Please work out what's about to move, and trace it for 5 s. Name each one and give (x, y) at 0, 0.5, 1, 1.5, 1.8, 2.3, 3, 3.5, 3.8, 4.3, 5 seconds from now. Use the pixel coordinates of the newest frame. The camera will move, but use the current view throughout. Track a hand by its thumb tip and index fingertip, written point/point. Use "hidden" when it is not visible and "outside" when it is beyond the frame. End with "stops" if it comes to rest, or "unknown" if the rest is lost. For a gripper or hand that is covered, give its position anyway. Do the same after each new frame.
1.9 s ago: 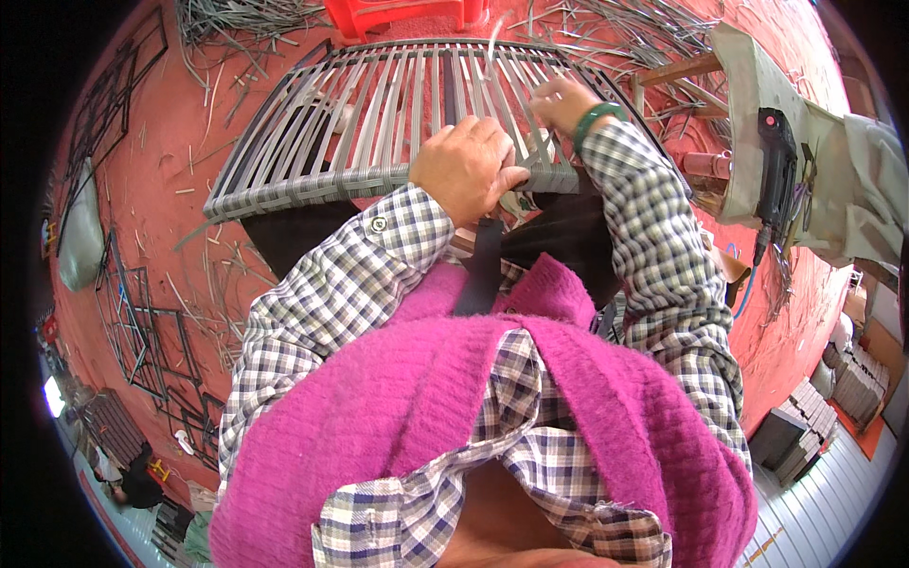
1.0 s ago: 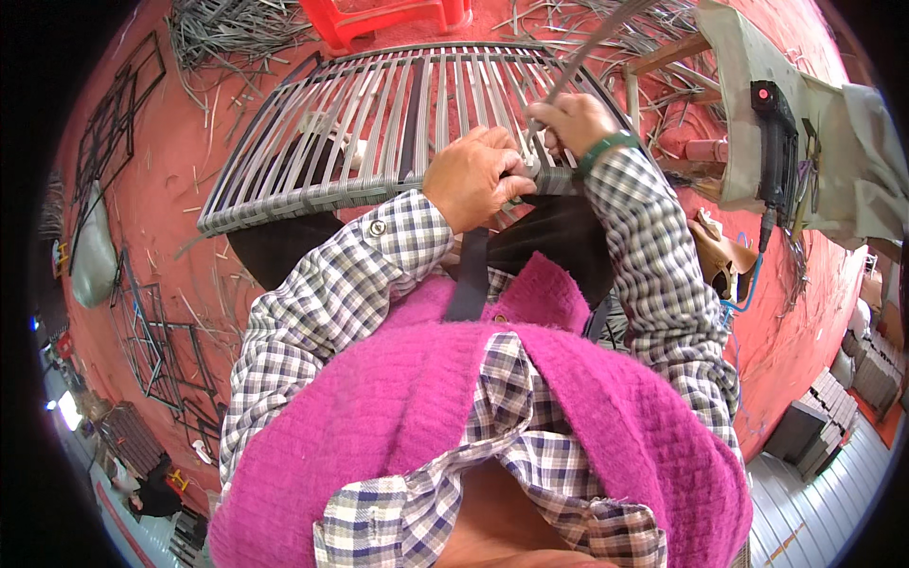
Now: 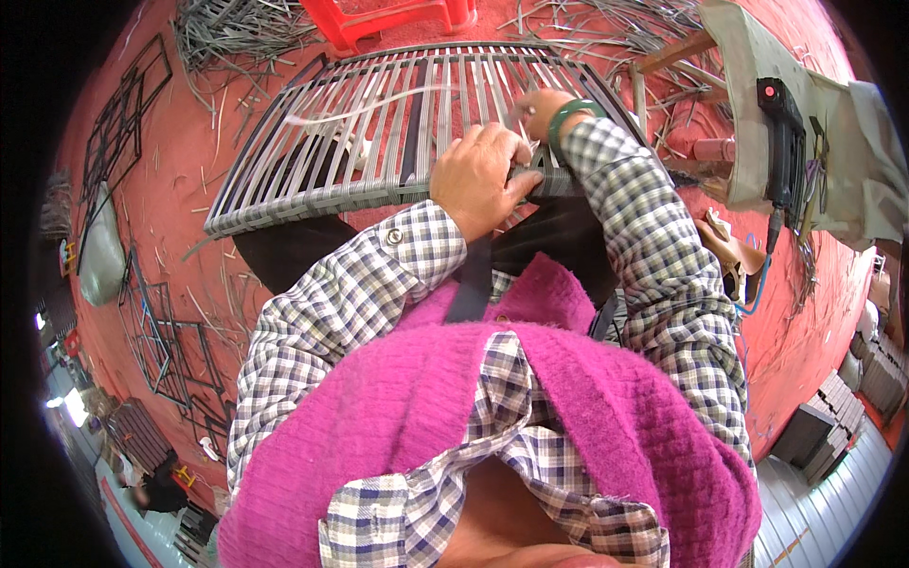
gray wicker panel frame: (412, 125) (417, 126) (422, 117) (422, 118) (420, 115) (416, 118) (391, 133) (394, 128) (405, 122) (393, 122) (394, 125)
gray plastic rattan strip: (391, 99) (589, 217) (613, 75) (646, 116) (559, 137) (570, 136) (624, 111) (620, 102) (614, 185) (583, 123) (649, 145)
left hand: (537, 177)/(518, 161) (527, 193)/(540, 144) (569, 187)/(556, 180) (571, 188)/(555, 179) (565, 182)/(551, 172) (573, 183)/(572, 149) (526, 199)/(535, 174) (573, 219)/(574, 201) (576, 210)/(560, 203) (577, 198)/(555, 191) (575, 202)/(576, 180)
right hand: (527, 129)/(522, 117) (622, 202)/(616, 172) (613, 89)/(626, 56) (627, 151)/(623, 157) (564, 132)/(571, 128) (569, 134)/(582, 107) (610, 164)/(595, 165) (637, 187)/(621, 178) (594, 156)/(579, 154) (569, 155)/(578, 157) (642, 185)/(629, 192)

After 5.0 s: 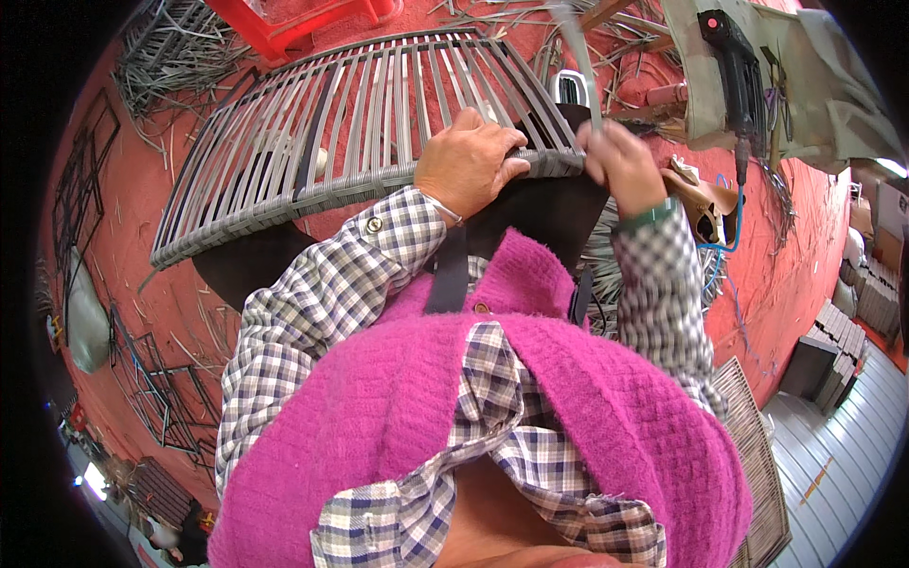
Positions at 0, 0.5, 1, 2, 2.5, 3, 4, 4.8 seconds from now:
gray wicker panel frame: (324, 125) (327, 119) (321, 119) (322, 132) (332, 136) (331, 130) (325, 120) (380, 56)
gray plastic rattan strip: (589, 92) (585, 141) (615, 98) (569, 103) (577, 126) (613, 150) (616, 178) (680, 87)
left hand: (523, 166)/(519, 143) (561, 168)/(559, 156) (548, 119)/(538, 119) (544, 130)/(557, 129) (562, 136)/(570, 121) (569, 127)/(570, 107) (360, 186)/(362, 134) (391, 94)/(400, 30)
right hand: (590, 135)/(577, 145) (611, 113)/(590, 106) (579, 111)/(573, 118) (550, 137)/(564, 138) (578, 137)/(587, 130) (637, 108)/(628, 114) (704, 193)/(683, 179) (581, 69)/(573, 91)

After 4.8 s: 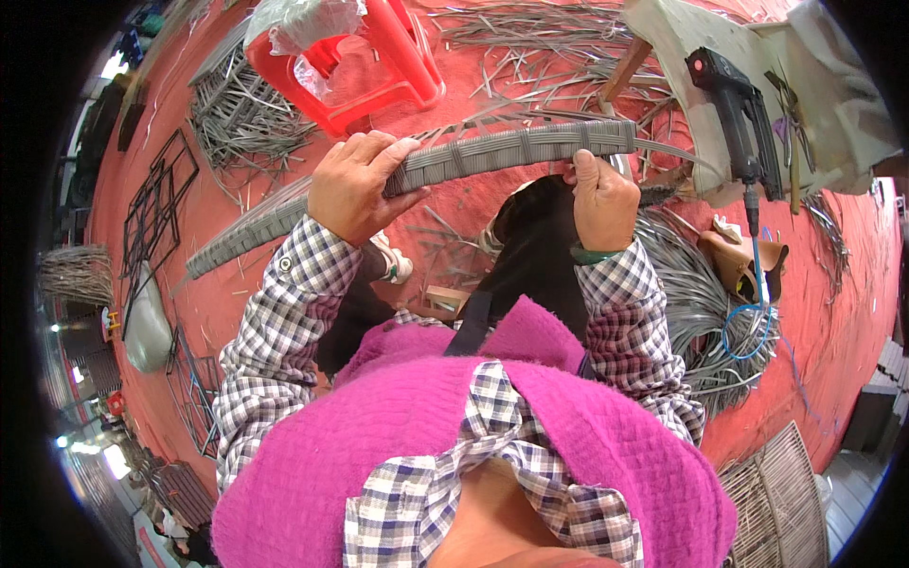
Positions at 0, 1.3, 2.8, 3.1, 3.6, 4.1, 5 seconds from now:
gray wicker panel frame: (405, 159) (420, 82) (433, 76) (442, 64) (450, 52) (446, 49) (416, 87)
gray plastic rattan strip: (665, 149) (616, 23) (625, 29) (628, 31) (618, 27) (615, 19) hidden
left hand: (417, 190)/(415, 138) (483, 40)/(475, 16) (515, 36)/(517, 17) (563, 15)/(553, 16) (558, 5)/(542, 18) outside/(564, 14) (444, 98)/(433, 49)
right hand: (574, 151)/(577, 171) (564, 80)/(563, 66) (539, 42)/(536, 49) (538, 49)/(529, 55) (583, 51)/(580, 49) (578, 29)/(574, 30) (546, 82)/(548, 48)

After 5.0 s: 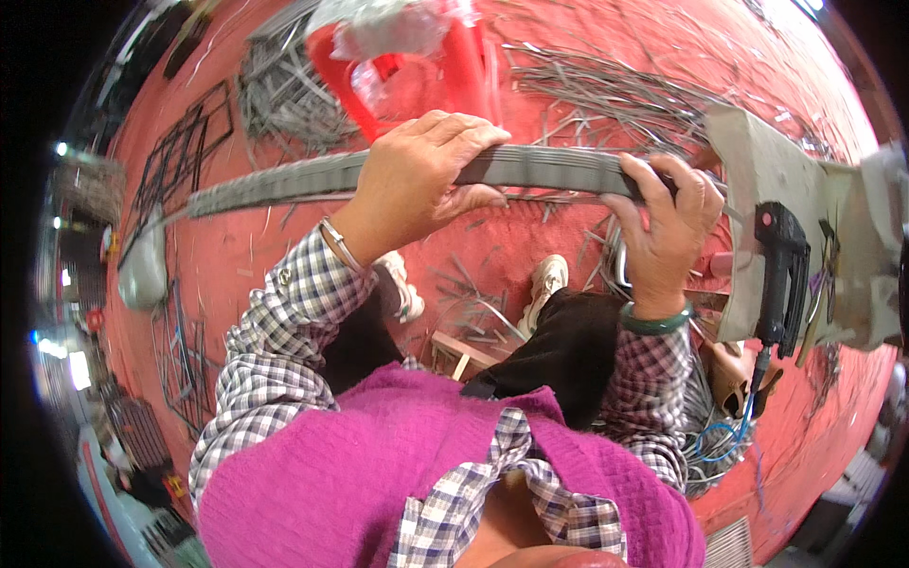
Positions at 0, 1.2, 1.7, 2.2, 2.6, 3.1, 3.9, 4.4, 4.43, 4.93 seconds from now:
gray wicker panel frame: (469, 170) (423, 236) (270, 292) (308, 268) (316, 261) (274, 244) (324, 242) (392, 260) (396, 262) (408, 263)
left hand: (497, 197)/(501, 132) (373, 285)/(368, 277) (168, 281)/(189, 256) (147, 298)/(177, 312) (143, 282)/(162, 298) (240, 264)/(227, 248) (257, 241)/(242, 236) (396, 280)/(376, 264) stops
right hand: (612, 201)/(629, 167) (506, 256)/(500, 210) (422, 307)/(363, 246) (376, 304)/(340, 273) (375, 299)/(347, 268) (336, 246)/(317, 220) (405, 253)/(415, 226) (456, 279)/(472, 267) (456, 279)/(471, 268) (551, 288)/(571, 279)

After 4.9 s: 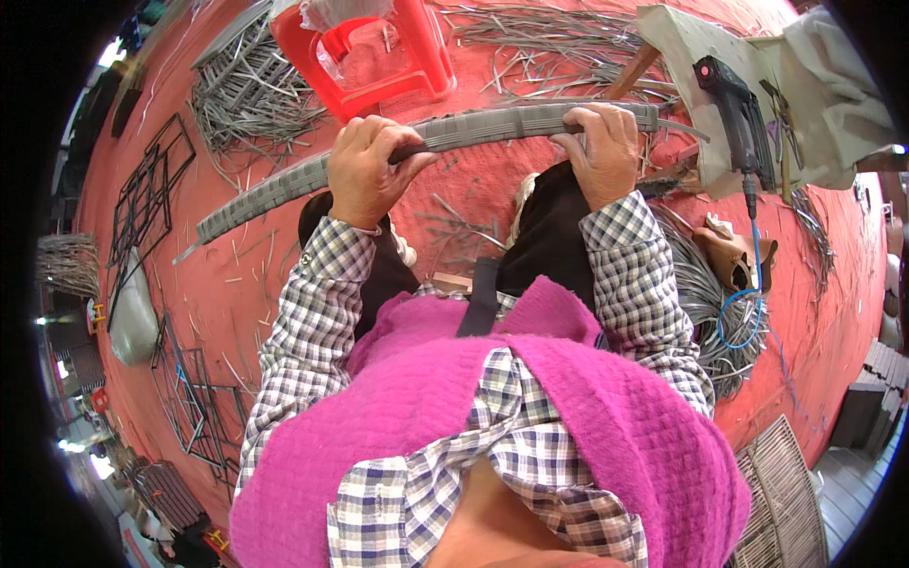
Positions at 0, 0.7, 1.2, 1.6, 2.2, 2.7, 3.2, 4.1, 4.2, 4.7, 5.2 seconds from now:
gray wicker panel frame: (440, 135) (405, 122) (431, 124) (444, 126) (447, 137) (479, 150) (464, 169) (435, 176) stops
gray plastic rattan strip: (682, 129) hidden hidden hidden hidden hidden (619, 182) (610, 233) (618, 221) hidden hidden
gray plastic rattan strip: hidden hidden hidden hidden hidden hidden hidden hidden hidden (563, 199) (332, 232)
left hand: (429, 159)/(411, 141) (254, 213)/(236, 207) (244, 227)/(229, 217) (250, 214)/(247, 222) (362, 201)/(347, 185) (404, 193)/(390, 177) (385, 224)/(355, 192) (362, 242)/(333, 210) (372, 242)/(345, 207) (531, 185)/(536, 198) (270, 245)/(285, 241)
right hand: (557, 137)/(571, 118) (609, 121)/(622, 107) (635, 134)/(648, 125) (643, 145)/(656, 138) (640, 140)/(652, 132) (621, 149)/(636, 139) (643, 271)/(648, 267) (662, 261)/(661, 262) (675, 252)/(673, 254) (588, 204)/(577, 182) (652, 60)/(656, 46)

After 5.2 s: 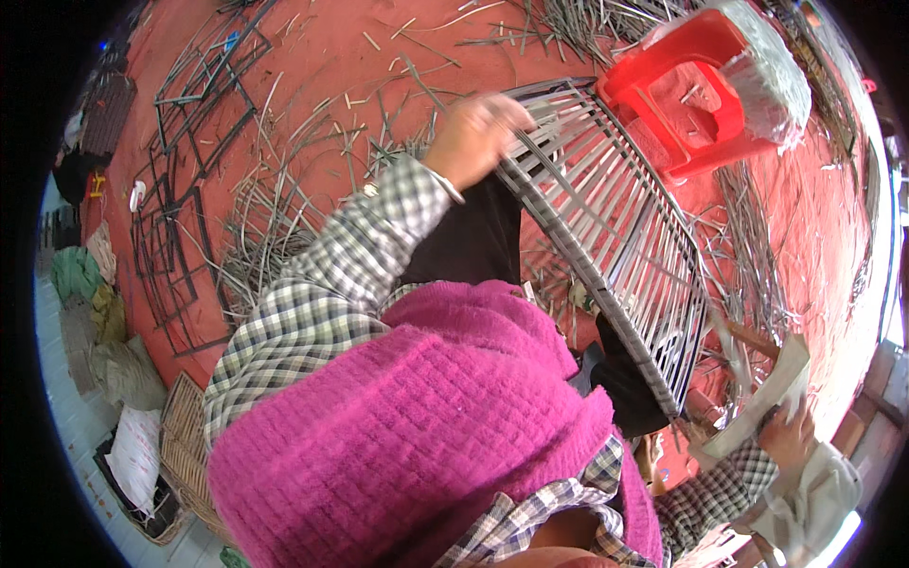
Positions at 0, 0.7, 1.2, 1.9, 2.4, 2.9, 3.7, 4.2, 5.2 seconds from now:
gray wicker panel frame: (618, 227) (626, 179) (621, 182) (611, 195) (613, 203) (608, 215) (646, 229) (629, 188) (629, 211)
gray plastic rattan strip: (561, 182) (520, 108) (505, 106) (447, 71) (460, 116) (453, 116) (513, 145) (539, 105) (521, 135)
left hand: (523, 115)/(532, 130) (494, 81)/(495, 91) (498, 87)/(493, 97) (454, 68)/(467, 89) (443, 75)/(450, 98) (435, 74)/(446, 99) (491, 141)/(494, 134) (500, 126)/(495, 119) (502, 126)/(496, 117)
right hand: (785, 397)/(794, 392) (545, 118)/(542, 128) (511, 102)/(512, 111) (492, 121)/(492, 126) (482, 136)/(485, 129) (476, 150)/(476, 139) (544, 159)/(545, 150) (534, 106)/(524, 101) (554, 123)/(552, 117)

